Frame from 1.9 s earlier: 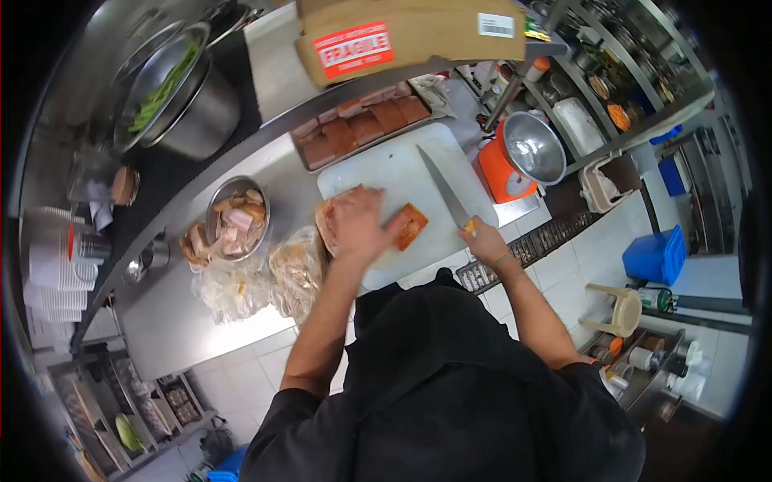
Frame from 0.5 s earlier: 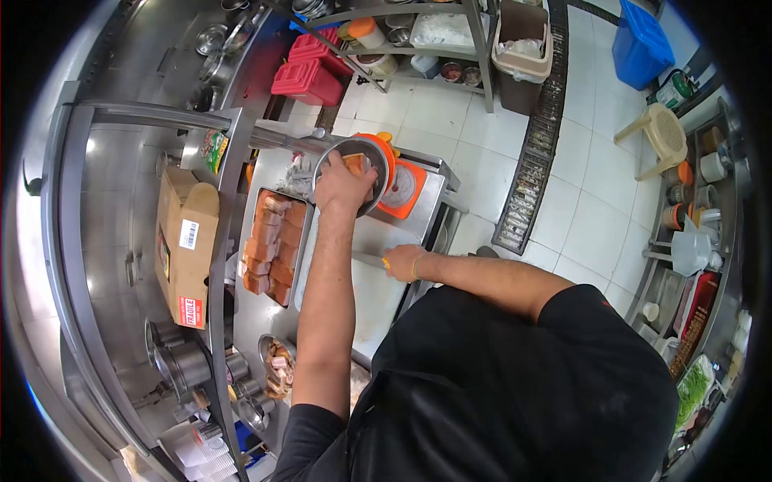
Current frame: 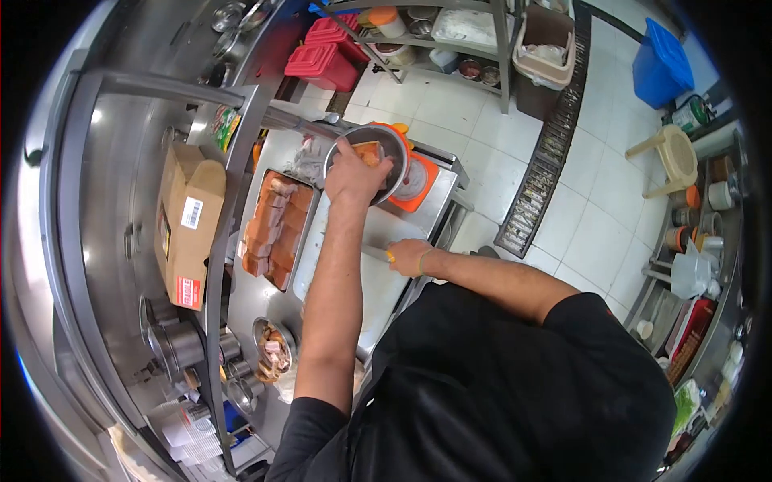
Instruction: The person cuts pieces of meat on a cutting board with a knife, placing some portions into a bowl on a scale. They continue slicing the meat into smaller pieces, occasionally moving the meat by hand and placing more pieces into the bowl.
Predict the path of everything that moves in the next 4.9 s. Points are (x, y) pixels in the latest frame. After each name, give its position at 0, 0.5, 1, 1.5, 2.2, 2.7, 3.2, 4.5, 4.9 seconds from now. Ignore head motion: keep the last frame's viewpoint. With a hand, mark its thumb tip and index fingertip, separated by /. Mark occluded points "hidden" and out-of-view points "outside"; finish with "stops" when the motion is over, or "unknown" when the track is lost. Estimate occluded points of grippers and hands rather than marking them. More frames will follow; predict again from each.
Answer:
long knife with yellow handle: (375, 253) (367, 252) (359, 246) (359, 243) (362, 255) (337, 247) (340, 283) (349, 273) (351, 263)
small block of pork belly: (367, 154) (289, 192) (265, 270) (268, 276) stops
slab of pork belly: (320, 312) (320, 312) (320, 312) (320, 312) (347, 303) (352, 265) (349, 268) (350, 261) (350, 258)
left hand: (389, 165)/(345, 145) (291, 196)/(258, 199) (265, 263)/(252, 280) (272, 286)/(266, 291) (327, 300)/(326, 314) (345, 284)/(347, 288) (358, 289)/(325, 271) (367, 288)/(326, 265) (368, 287)/(327, 264)
right hand: (391, 268)/(396, 257) (388, 268)/(396, 251) (386, 269)/(396, 252) (386, 267)/(396, 251) (391, 277)/(403, 264) (370, 264)/(375, 251) (375, 300)/(378, 288) (379, 286)/(380, 277) (381, 271)/(384, 263)

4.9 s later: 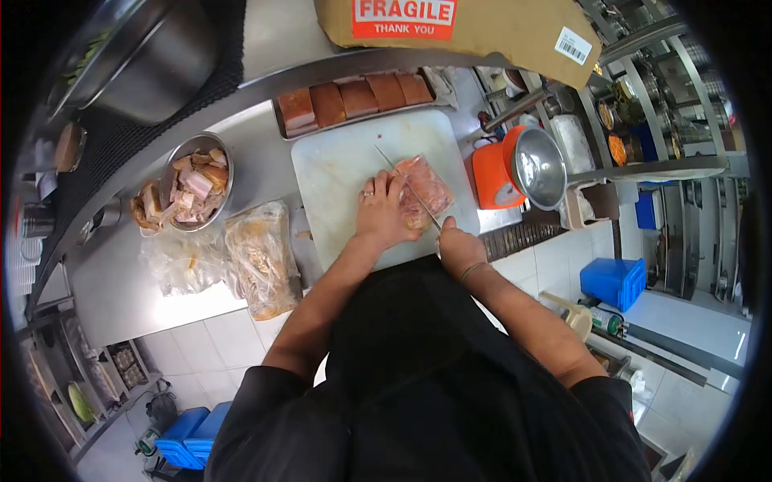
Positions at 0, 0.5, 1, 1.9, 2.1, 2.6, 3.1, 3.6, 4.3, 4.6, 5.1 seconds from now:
long knife with yellow handle: (415, 195) (433, 215) (417, 195) (446, 211) (446, 211) (453, 224) (437, 228) (432, 231) (403, 194) (393, 177) (423, 206)
slab of pork belly: (419, 190) (417, 184) (413, 180) (424, 167) stops
clear plastic wrap: hidden hidden hidden (403, 201) (393, 215) (412, 230) stops
left hand: (412, 232)/(400, 174) (417, 229)/(398, 172) (417, 229)/(396, 173) (379, 206)/(379, 192) (383, 226)/(379, 223) (380, 205)/(389, 179) (396, 224)/(391, 193) (399, 220)/(393, 194) (398, 218)/(393, 190) (402, 219)/(392, 192) (416, 188)/(408, 168)
right hand: (446, 234)/(450, 229) (462, 248)/(465, 240) (449, 235)/(451, 230) (468, 243)/(477, 231) (466, 243)/(477, 233) (469, 260)/(478, 250) (460, 277)/(470, 269) (460, 280)/(464, 276) (429, 240)/(431, 235) (422, 216)/(423, 214) (445, 234)/(448, 227)

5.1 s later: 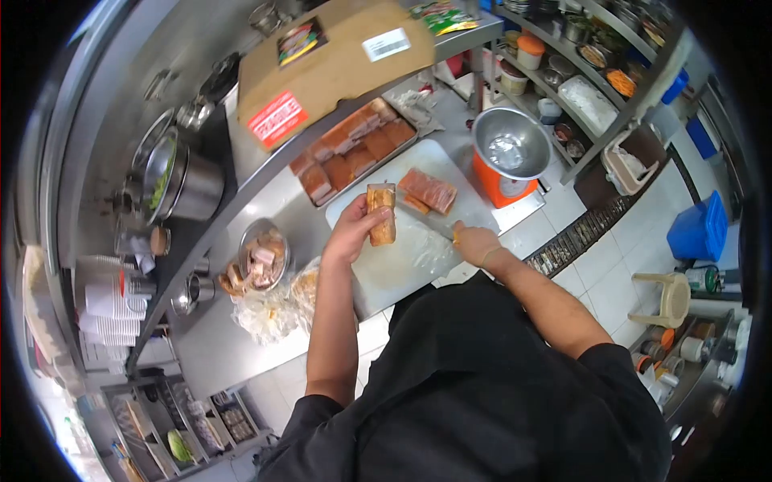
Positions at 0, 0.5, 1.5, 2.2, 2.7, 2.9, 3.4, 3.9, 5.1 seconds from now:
long knife with yellow handle: (432, 224) (438, 225) (443, 219) (423, 216) (422, 215) (421, 216) (435, 230) (464, 258) (470, 248)
cut block of pork belly: (381, 214) (516, 123) (521, 141) (358, 137) (329, 154) (327, 159) (335, 169) stops
left hand: (386, 210)/(385, 198) (530, 145)/(504, 110) (531, 161)/(513, 122) (375, 142)/(344, 147) (341, 155)/(314, 145) (341, 152)/(318, 145) (399, 175)/(405, 162) (426, 212)/(409, 189) (419, 201)/(433, 174)
right hand: (460, 241)/(463, 235) (463, 238)/(460, 234) (461, 238)/(456, 232) (454, 244)/(460, 231) (456, 244)/(462, 231) (456, 243)/(461, 231) (469, 257)/(475, 247) (499, 283)/(506, 273) (498, 275)/(509, 265)

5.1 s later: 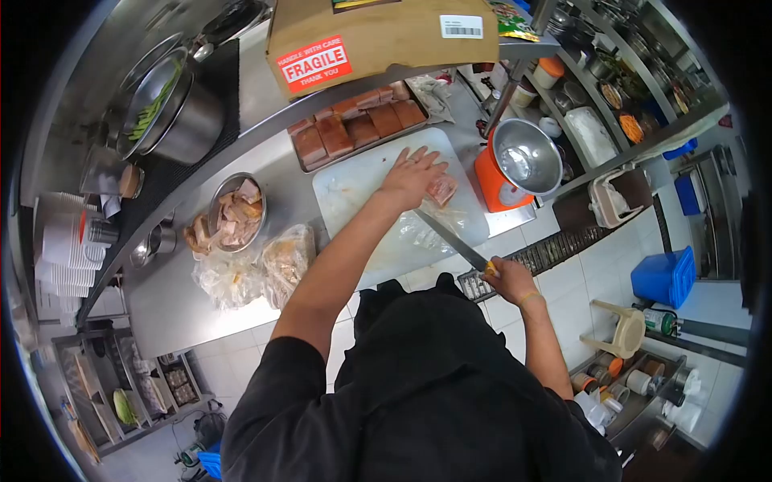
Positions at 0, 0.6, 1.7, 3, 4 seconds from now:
long knife with yellow handle: (460, 246) (463, 237) (472, 249) (476, 257) (438, 237)
slab of pork belly: (437, 187) (385, 204) (388, 217) (393, 219) (394, 219)
clear plastic wrap: (437, 227) (438, 219) (438, 209) stops
left hand: (419, 188)/(440, 165) (379, 214)/(391, 187) (379, 227)/(388, 202) (391, 232)/(390, 200) (380, 237)/(378, 206)
right hand: (483, 278)/(495, 271) (479, 271)/(489, 265) (489, 285)/(499, 281) (504, 300)/(512, 296) (470, 279)/(480, 271)

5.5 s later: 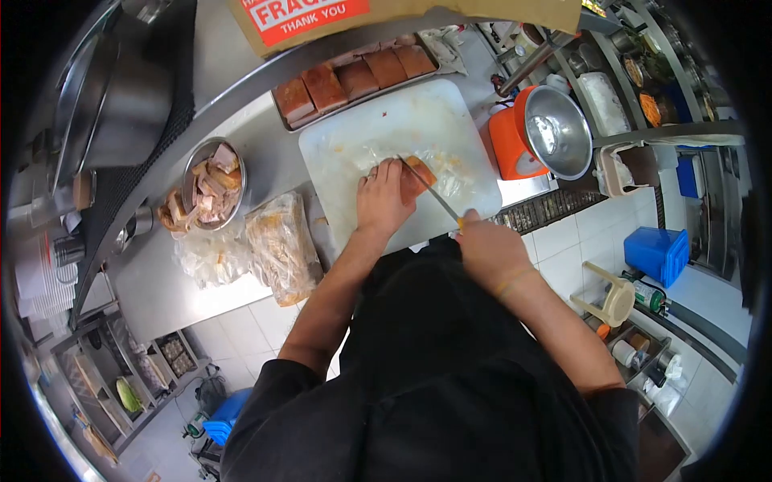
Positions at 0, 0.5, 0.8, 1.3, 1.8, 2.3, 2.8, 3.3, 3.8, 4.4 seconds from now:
long knife with yellow handle: (435, 195) (404, 162) (415, 172) (400, 157) (406, 162) (418, 200) (432, 219) (430, 217) (422, 207) (389, 178)
slab of pork belly: (410, 180) (410, 179) (411, 180) (402, 173) (395, 187) (380, 191) (387, 194) stops
left hand: (407, 198)/(398, 165) (409, 196)/(397, 159) (410, 201)/(399, 165) (406, 192)/(390, 157) (391, 206)/(401, 166) (381, 187)/(370, 167) (382, 184)/(369, 168) (372, 173)/(362, 162) (373, 172)/(368, 168) (375, 169)/(368, 166)
right hand: (465, 236)/(474, 232) (440, 207)/(443, 201) (450, 218)/(454, 212) (434, 195)/(436, 190) (438, 194)/(441, 188) (448, 245)/(456, 238) (472, 265)/(472, 257) (469, 268)/(480, 262) (461, 250)/(463, 242) (421, 200)/(420, 201)

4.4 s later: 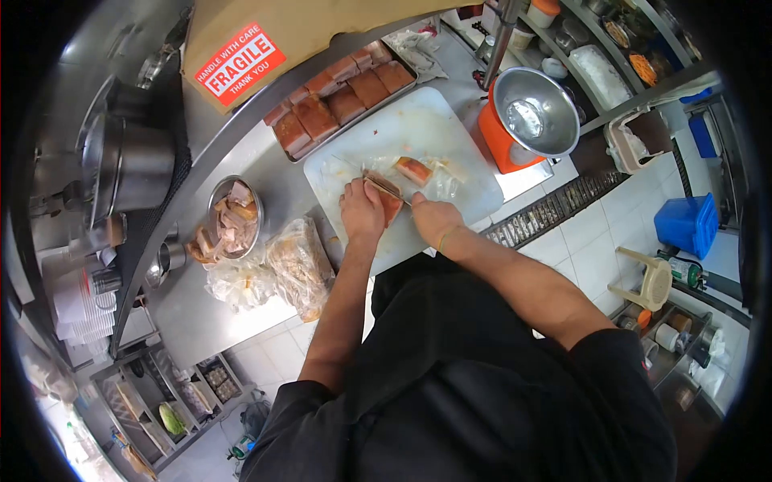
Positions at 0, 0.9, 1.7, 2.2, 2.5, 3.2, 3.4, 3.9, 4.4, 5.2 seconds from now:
long knife with yellow handle: (386, 190) (411, 176) (423, 229) (419, 227) (406, 218) (396, 210) (391, 207) (421, 213) (454, 224) (450, 220)
slab of pork belly: (385, 201) (385, 216) (394, 225) (393, 224) (393, 225) (396, 226) (396, 227) (371, 236) (369, 226) (546, 100)
left hand: (370, 184)/(365, 183) (409, 233)/(367, 204) (408, 234)/(379, 207) (409, 236)/(378, 206) (409, 234)/(377, 206) (411, 233)/(383, 207) (412, 236)/(384, 209) (384, 244)/(360, 212) (370, 242)/(372, 204) (556, 115)/(534, 73)
right hand: (419, 207)/(421, 208) (451, 206)/(452, 201) (472, 264)/(476, 257) (467, 260)/(469, 254) (449, 247)/(452, 242) (438, 237)/(437, 233) (436, 232)/(435, 229) (461, 245)/(464, 234) (488, 264)/(496, 251) (473, 256)/(477, 242)

